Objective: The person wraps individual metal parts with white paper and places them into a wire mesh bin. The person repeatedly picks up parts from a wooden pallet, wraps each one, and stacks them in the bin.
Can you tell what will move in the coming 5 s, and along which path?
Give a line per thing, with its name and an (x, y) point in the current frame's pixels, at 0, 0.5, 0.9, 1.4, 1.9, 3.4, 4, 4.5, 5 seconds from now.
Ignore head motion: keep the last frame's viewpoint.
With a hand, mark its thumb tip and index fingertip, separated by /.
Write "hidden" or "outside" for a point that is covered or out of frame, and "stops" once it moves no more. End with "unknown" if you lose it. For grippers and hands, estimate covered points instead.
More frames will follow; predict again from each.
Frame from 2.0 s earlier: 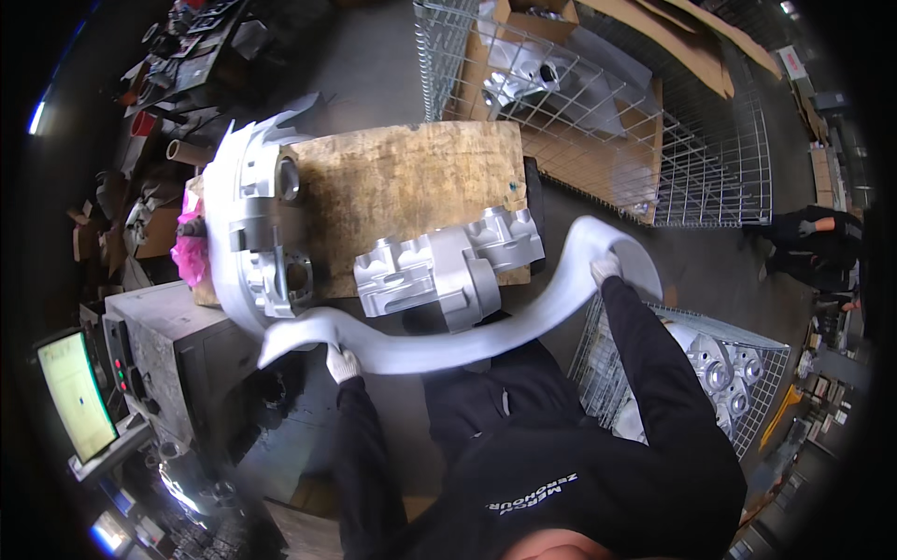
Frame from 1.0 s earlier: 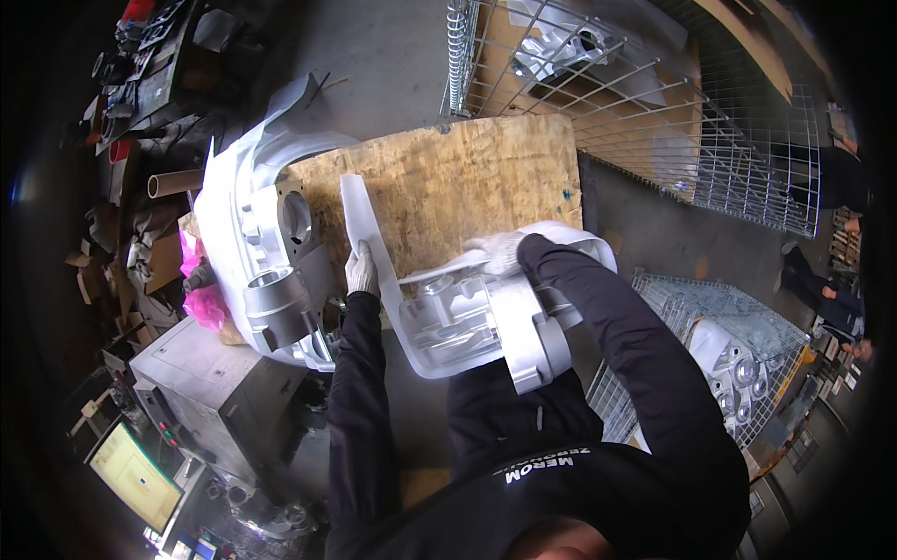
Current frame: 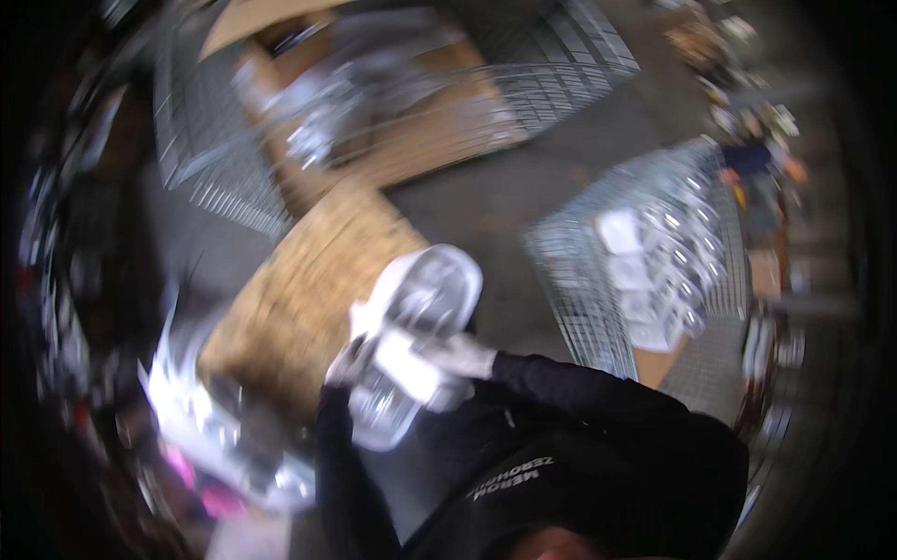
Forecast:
silver cast metal housing: (413, 350) (525, 365) (646, 394) (683, 389) (702, 381) (707, 329) (705, 292) (707, 290) (712, 293)
white foam wrapping strip: (376, 438) (411, 419) (562, 401) (626, 395) (658, 388) (674, 356) (683, 312) (690, 306) (692, 306)
left hand: (373, 348)/(367, 335) (483, 338)/(469, 331) (612, 371)/(621, 360) (667, 385)/(672, 365) (678, 394)/(684, 369) (695, 329)/(696, 318) (697, 287)/(695, 278) (702, 283)/(697, 276) (716, 304)/(713, 297)
right hand: (422, 347)/(426, 360) (536, 375)/(528, 375) (673, 398)/(664, 395) (695, 395)/(694, 391) (713, 390)/(711, 388) (720, 325)/(714, 331) (717, 283)/(712, 287) (720, 279)/(713, 279) (715, 277)/(709, 279)

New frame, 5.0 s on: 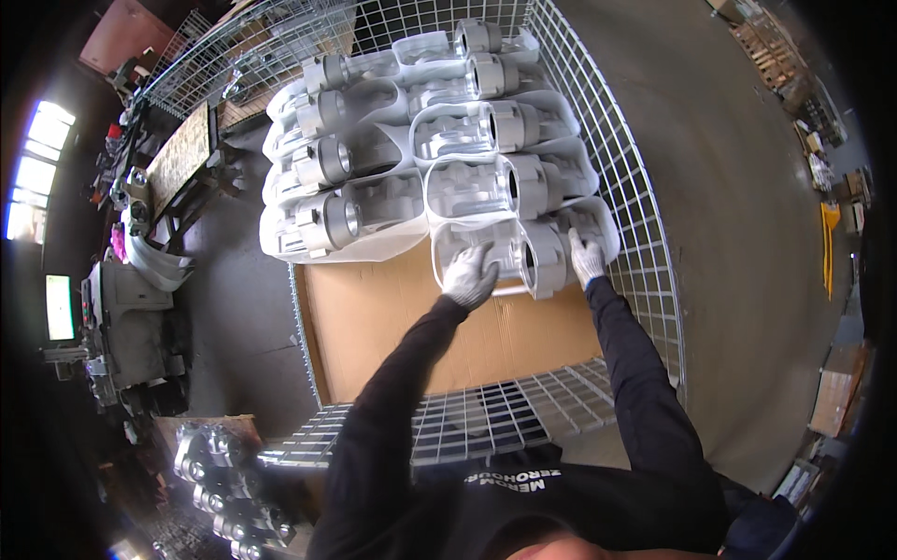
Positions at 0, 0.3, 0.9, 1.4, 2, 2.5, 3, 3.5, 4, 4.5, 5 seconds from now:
white foam wrapping strip: (507, 290) (494, 267) stops
left hand: (496, 265)/(489, 242) (366, 429)/(364, 409) (260, 509)/(239, 490) (215, 456)/(209, 447) (197, 386)/(196, 380) (176, 404)/(178, 403) (182, 402)/(187, 405) (161, 390)/(163, 392) (156, 396)/(159, 396) (155, 385)/(160, 385) (152, 385)/(159, 385)
right hand: (568, 232)/(577, 248) (580, 321)/(578, 302) (297, 438)/(298, 430) (321, 427)/(335, 427) (278, 363)/(285, 364) (190, 302)/(196, 302) (160, 272)/(166, 272) (140, 279)/(146, 279) stops

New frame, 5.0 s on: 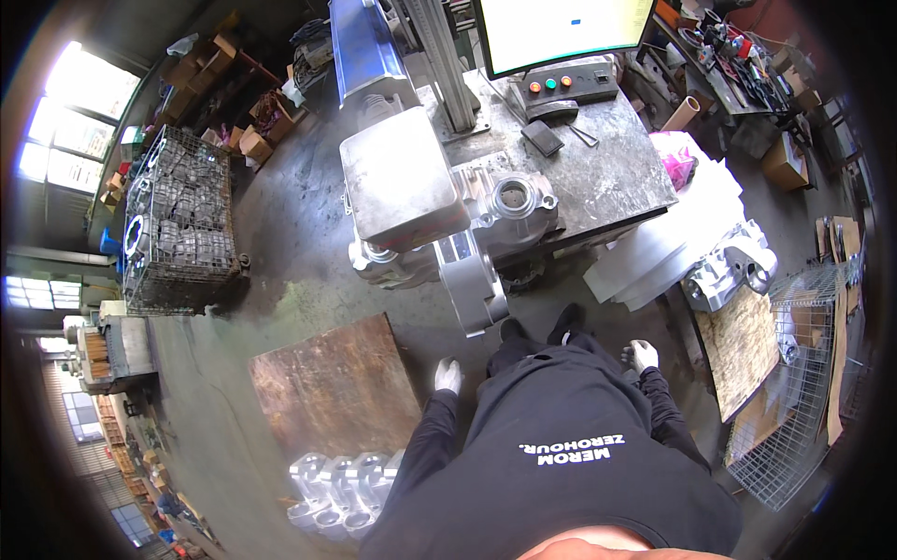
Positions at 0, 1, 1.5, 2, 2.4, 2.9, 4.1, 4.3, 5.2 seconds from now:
left hand: (454, 361)/(452, 357) (457, 357)/(458, 352) (450, 353)/(451, 347) (444, 343)/(447, 337) (449, 344)/(450, 338) (445, 348)/(447, 343) (450, 347)/(450, 340) (463, 374)/(462, 368) (377, 291)/(365, 283)
right hand: (633, 341)/(630, 341) (637, 343)/(635, 342) (635, 337)/(631, 337) (631, 337)/(626, 337) (627, 342)/(623, 342) (626, 339)/(622, 339) (677, 73)/(686, 64) (617, 199)/(616, 190) (587, 240)/(589, 229)

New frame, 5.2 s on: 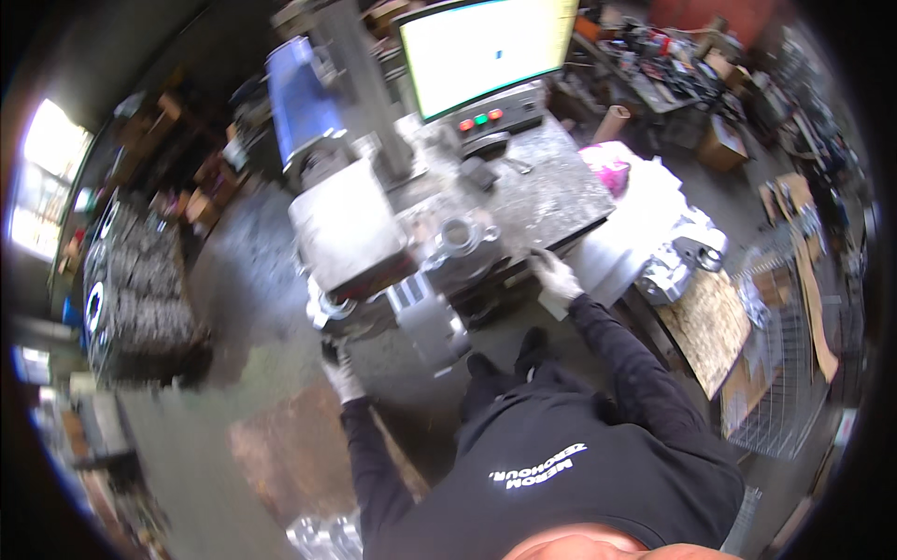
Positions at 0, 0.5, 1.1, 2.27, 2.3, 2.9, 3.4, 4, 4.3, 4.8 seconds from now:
silver cast metal housing: (406, 284) (413, 282) (500, 361) (713, 357) (713, 356) stops
silver cast metal housing: (379, 529) (379, 529) (379, 529) (379, 529) (379, 529) (379, 529) (379, 529) (432, 535) (405, 509) (375, 438)
left hand: (340, 345)/(327, 340) (318, 325)/(319, 316) (386, 369)/(396, 370) (684, 333)/(680, 336) (685, 331)/(680, 333) (525, 473)/(517, 473) outside outside (450, 548)/(453, 535) (430, 476)/(449, 460)
right hand: (534, 262)/(535, 252) (478, 241)/(486, 227) (564, 318)/(563, 326) (734, 359)/(733, 371) (735, 359)/(734, 369) (640, 363)/(635, 364) (444, 492)/(441, 484) (399, 518)/(417, 504) (360, 490)/(375, 478) (333, 398)/(336, 382)

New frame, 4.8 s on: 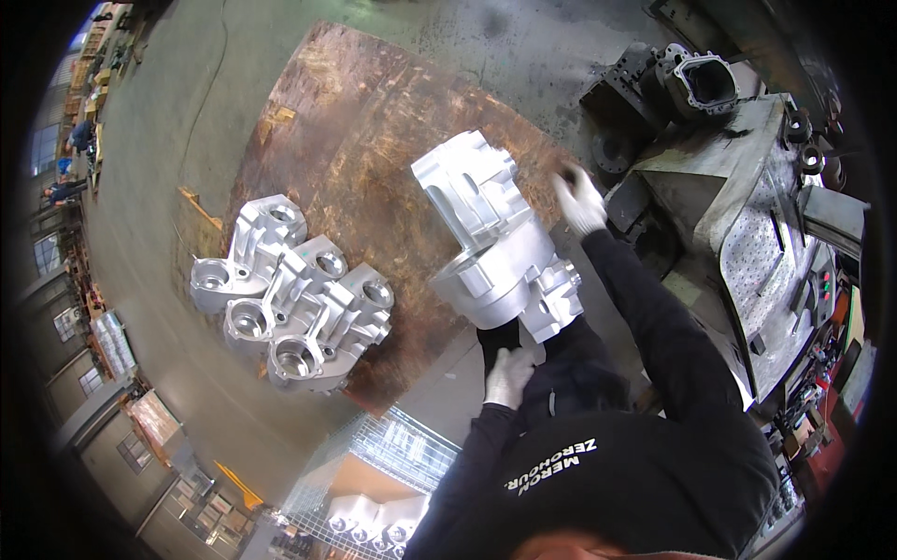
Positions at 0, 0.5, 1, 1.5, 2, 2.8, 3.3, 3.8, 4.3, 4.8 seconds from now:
silver cast metal housing: (493, 241) (518, 242) (546, 265) (508, 239) (496, 245) (760, 307) (766, 301) (760, 298) (752, 287) (745, 282)
left hand: (500, 350)/(522, 350) (378, 191)/(382, 186) (377, 201)/(381, 194) (430, 128)/(438, 138) (454, 152)/(470, 143) (699, 172)/(689, 165) (718, 183)/(715, 171) (705, 175)/(705, 159) (713, 173)/(708, 166) (720, 184)/(721, 178)
right hand: (556, 179)/(569, 167) (596, 294)/(572, 296) (579, 328)/(556, 328) (598, 309)/(578, 306) (583, 300)/(562, 310) (783, 369)/(774, 349) (789, 335)/(776, 320) (780, 340)/(771, 326) (740, 337)/(749, 323) (739, 316)/(741, 310)

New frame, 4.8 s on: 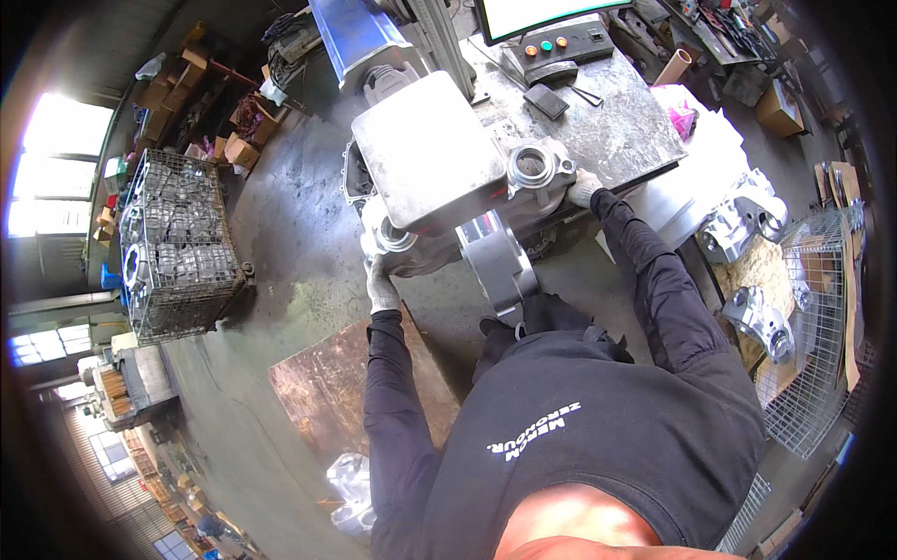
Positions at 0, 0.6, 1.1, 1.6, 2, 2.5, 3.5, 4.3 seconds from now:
white foam wrapping strip: hidden hidden hidden hidden hidden hidden (694, 167) (714, 154)
left hand: (376, 257)/(378, 248) (377, 255)/(380, 246) (426, 369)/(410, 372) (451, 394)/(441, 382) (461, 360)/(462, 354) (517, 344)/(517, 335) (599, 295)/(598, 288) (682, 286)/(677, 288)
right hand: (563, 186)/(563, 178) (565, 189)/(566, 178) (566, 127)/(553, 104) (588, 163)/(586, 144) (677, 350)/(681, 337) (672, 297)/(669, 289) (696, 195)/(700, 194) (719, 152)/(714, 154)

